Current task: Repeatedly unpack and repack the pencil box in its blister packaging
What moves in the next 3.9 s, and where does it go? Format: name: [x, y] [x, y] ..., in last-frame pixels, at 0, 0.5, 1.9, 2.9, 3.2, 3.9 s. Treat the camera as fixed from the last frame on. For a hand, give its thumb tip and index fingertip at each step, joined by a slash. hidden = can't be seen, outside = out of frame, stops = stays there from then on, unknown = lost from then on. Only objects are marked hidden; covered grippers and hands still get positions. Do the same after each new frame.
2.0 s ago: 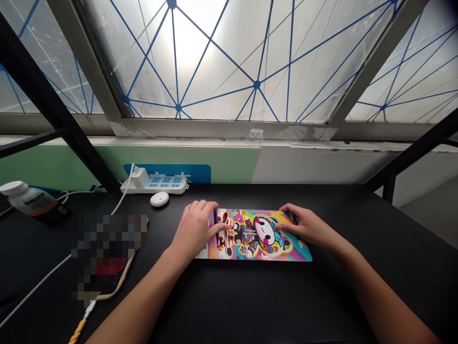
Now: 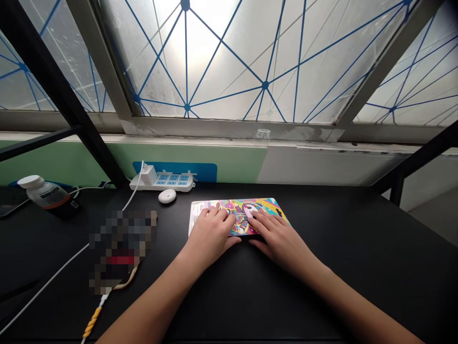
colorful cardboard backing card: [238, 216] [246, 216] [260, 256] [248, 248] [245, 252] [245, 252]
left hand: [237, 238]/[234, 222] [238, 234]/[223, 201] [233, 214]/[227, 198] [231, 213]/[228, 200] [223, 206]/[223, 199] [220, 207]/[215, 189]
right hand: [253, 238]/[245, 220] [262, 243]/[251, 218] [208, 292]/[206, 252] [212, 252]/[209, 257] [248, 208]/[246, 204] [249, 213]/[249, 202]

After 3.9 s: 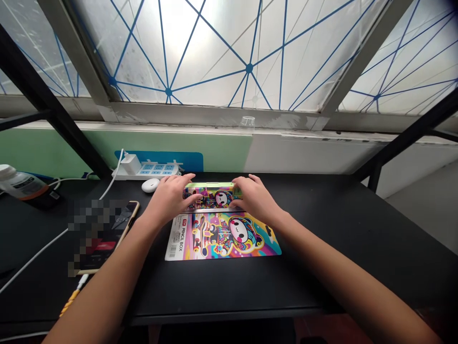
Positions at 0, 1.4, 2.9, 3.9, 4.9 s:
green cartoon pencil box: [213, 196] [225, 239] [216, 231] [219, 234] [218, 197]
left hand: [201, 194]/[196, 177] [190, 258]/[173, 212] [189, 253]/[180, 214] [163, 237]/[172, 215] [199, 204]/[190, 188]
right hand: [231, 200]/[230, 189] [266, 214]/[262, 202] [212, 217]/[215, 216] [264, 243]/[259, 220] [242, 211]/[239, 196]

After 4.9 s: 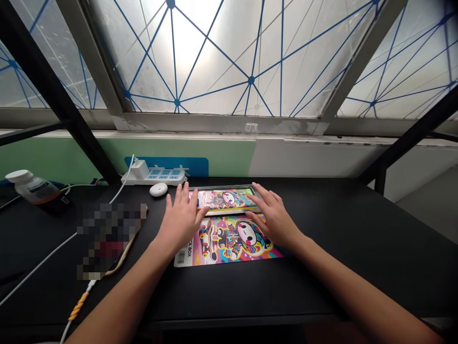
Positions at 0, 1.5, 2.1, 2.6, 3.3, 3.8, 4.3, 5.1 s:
colorful cardboard backing card: [228, 240] [279, 217] [283, 218] [288, 216] [271, 222] [280, 224] [245, 221] [239, 221]
clear plastic blister tray: [225, 201] [225, 201] [225, 201] [225, 201] [195, 221] [212, 222] [188, 221] hidden
green cartoon pencil box: [225, 200] [213, 210] [213, 210] [213, 210] [194, 216] [211, 219] [192, 219] hidden
left hand: [207, 206]/[198, 191] [218, 204]/[211, 204] [221, 207]/[221, 197] [220, 208]/[220, 196] [237, 213]/[237, 199] [187, 171]/[194, 176] [180, 171]/[198, 181] [206, 196]/[200, 193]
right hand: [250, 212]/[246, 198] [262, 200]/[275, 207] [271, 198]/[276, 204] [274, 197]/[279, 203] [256, 199]/[264, 210] [268, 218]/[264, 205] [231, 217]/[231, 197] [238, 215]/[240, 202]

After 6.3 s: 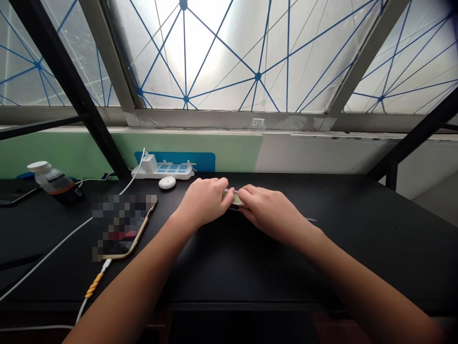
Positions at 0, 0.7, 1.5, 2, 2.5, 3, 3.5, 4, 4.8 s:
colorful cardboard backing card: [240, 210] [241, 223] [238, 187] [231, 201] [233, 207] [236, 206] [237, 209] [234, 213] [236, 221]
left hand: [232, 191]/[224, 197] [239, 207]/[234, 194] [240, 187]/[233, 187] [233, 201]/[228, 203] [236, 201]/[229, 196] [238, 202]/[229, 200] [239, 198]/[227, 189] [239, 213]/[235, 202] [237, 218]/[229, 191]
right hand: [243, 207]/[241, 207] [241, 214]/[243, 196] [239, 205]/[242, 187] [234, 222]/[246, 214] [242, 198]/[249, 204] [240, 197]/[239, 192] [239, 191]/[250, 188] [246, 212]/[245, 213] [239, 221]/[236, 191]

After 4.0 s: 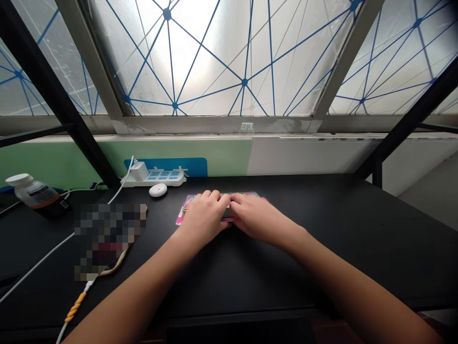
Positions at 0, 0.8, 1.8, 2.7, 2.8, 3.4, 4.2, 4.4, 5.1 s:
colorful cardboard backing card: [226, 219] [228, 228] [232, 208] [298, 189] [299, 219] [236, 247] [169, 228] stops
clear plastic blister tray: [228, 210] [226, 208] hidden [217, 199] stops
green cartoon pencil box: [228, 210] [226, 211] hidden [214, 203] [214, 203] [214, 203] [217, 201] [218, 202] [210, 237]
left hand: [230, 219]/[225, 208] [228, 224]/[220, 197] [215, 230]/[205, 198] [217, 208]/[215, 194] [220, 205]/[220, 193] [225, 205]/[225, 193] [216, 200]/[221, 195] [218, 201]/[218, 195] [195, 228]/[203, 216]
right hand: [236, 217]/[235, 219] [230, 227]/[227, 196] [225, 244]/[214, 213] [304, 201]/[288, 183] [278, 229]/[251, 213] [202, 288]/[193, 257] [233, 206]/[236, 194] [235, 209]/[236, 195] [263, 229]/[251, 219]

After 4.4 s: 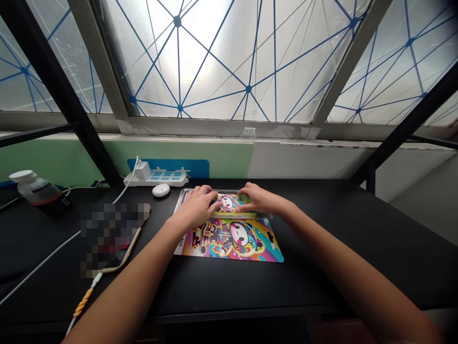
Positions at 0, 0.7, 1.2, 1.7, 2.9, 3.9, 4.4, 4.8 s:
green cartoon pencil box: [225, 204] [233, 237] [222, 253] [218, 246] [208, 244] [213, 296] [227, 245] [224, 236]
left hand: [221, 202]/[220, 197] [201, 228]/[209, 217] [201, 260]/[195, 222] [202, 263]/[185, 211] [196, 238]/[192, 231] [175, 230]/[193, 225] [192, 243]/[189, 223] [181, 234]/[181, 219]
right hand: [237, 210]/[238, 197] [265, 230]/[254, 221] [260, 262]/[255, 236] [261, 205]/[264, 205] [258, 233]/[254, 222] [227, 236]/[229, 231] [275, 253]/[264, 234] [268, 235]/[267, 222]

